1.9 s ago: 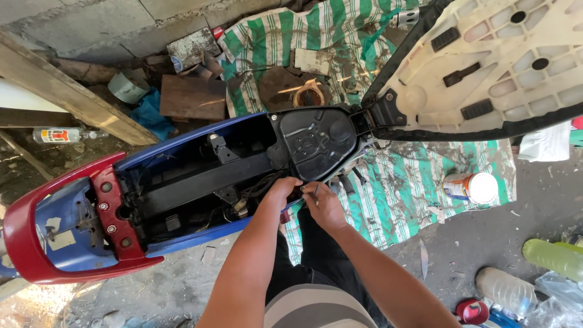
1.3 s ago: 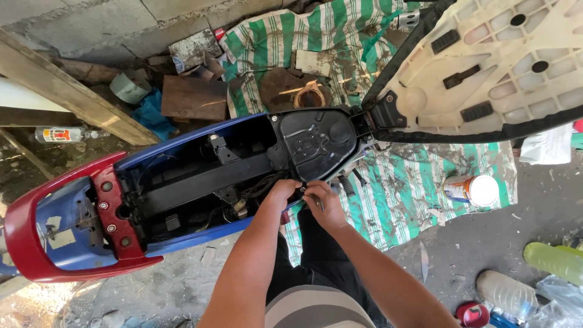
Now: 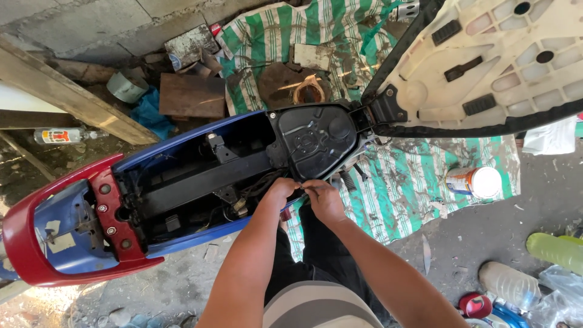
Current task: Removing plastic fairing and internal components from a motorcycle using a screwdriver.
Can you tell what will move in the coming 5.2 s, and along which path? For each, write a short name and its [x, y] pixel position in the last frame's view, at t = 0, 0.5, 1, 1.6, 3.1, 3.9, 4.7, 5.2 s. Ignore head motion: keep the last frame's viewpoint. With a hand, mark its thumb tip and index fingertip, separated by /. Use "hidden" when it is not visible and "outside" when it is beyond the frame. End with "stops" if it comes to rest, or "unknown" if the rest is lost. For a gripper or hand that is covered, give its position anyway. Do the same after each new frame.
small dark metal hand tool: [309, 194] [308, 195] [307, 197] [310, 200] [306, 196] [320, 196] [315, 206] [348, 203]
left hand: [302, 183]/[292, 186] [301, 184]/[291, 184] [300, 185]/[292, 187] [302, 184]/[293, 186] [301, 188]/[291, 188] [300, 187]/[297, 186] [300, 215]/[294, 199] [297, 185]/[306, 182]
right hand: [306, 188]/[304, 186] [304, 188]/[302, 186] [302, 192]/[298, 189] [304, 189]/[301, 188] [303, 194]/[300, 190] [309, 193]/[306, 189] [302, 213]/[300, 204] [334, 205]/[333, 205]

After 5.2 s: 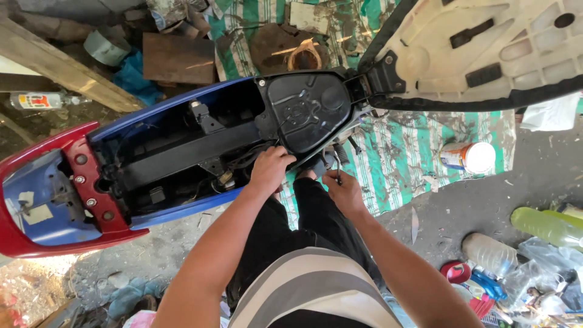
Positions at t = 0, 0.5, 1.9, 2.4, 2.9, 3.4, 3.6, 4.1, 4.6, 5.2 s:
small dark metal hand tool: [339, 177] [337, 176] [338, 142] [331, 125] [334, 122] [305, 141] [291, 150] [310, 135] [324, 123] [310, 126]
silver flanged bolt: hidden hidden [304, 126] [312, 110] [309, 107] [309, 107] [309, 107] [309, 107] [312, 117] [280, 131]
left hand: [287, 157]/[296, 154] [296, 164]/[291, 161] [303, 129]/[304, 127] [309, 123]/[311, 107] [286, 162]/[286, 155] [277, 147]/[281, 145] [283, 150]/[281, 150] [254, 116]/[252, 110] [315, 108]/[313, 110] [273, 133]/[275, 127]
right hand: [324, 178]/[324, 178] [330, 177]/[329, 179] [326, 148]/[328, 144] [322, 130]/[323, 125] [328, 129]/[323, 127] [277, 167]/[275, 157] [276, 152]/[279, 142] [296, 72]/[298, 77] [320, 126]/[319, 121] [306, 124]/[306, 121]

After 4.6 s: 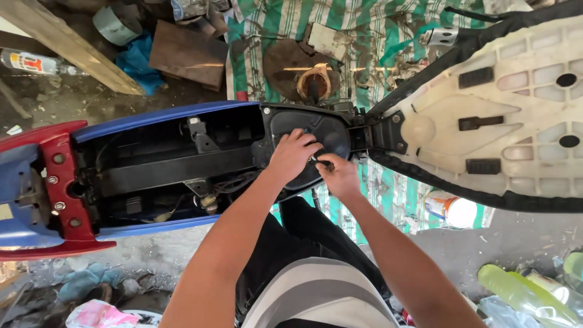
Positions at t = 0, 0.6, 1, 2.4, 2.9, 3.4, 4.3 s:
small dark metal hand tool: [323, 163] [309, 161] [296, 184] [283, 306] [282, 294] [269, 294] [274, 292]
silver flanged bolt: [312, 158] [278, 167] [259, 201] [239, 303] [230, 290] [228, 288] [239, 281]
left hand: [317, 148]/[315, 149] [271, 166]/[274, 159] [250, 198]/[256, 188] [236, 264]/[249, 257] [230, 256]/[243, 248] [229, 252]/[243, 246] [241, 246]/[253, 242]
right hand: [319, 166]/[318, 159] [306, 159]/[305, 155] [279, 195]/[283, 189] [244, 312]/[248, 291] [242, 292]/[241, 276] [237, 288]/[233, 276] [256, 273]/[244, 271]

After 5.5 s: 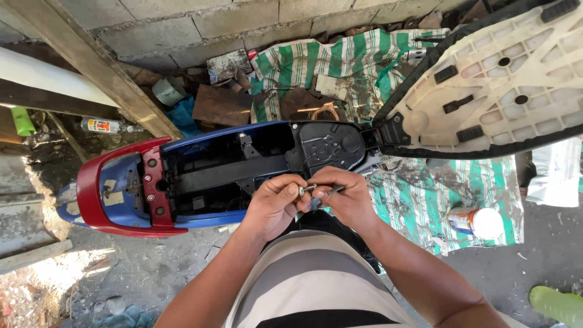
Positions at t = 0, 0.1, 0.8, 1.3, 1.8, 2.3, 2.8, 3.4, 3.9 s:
right hand: [314, 188]/[308, 179] [313, 191]/[310, 179] [311, 194]/[322, 187] [313, 202]/[314, 182] [320, 189]/[315, 178] [311, 191]/[312, 178] [312, 185]/[308, 182] stops

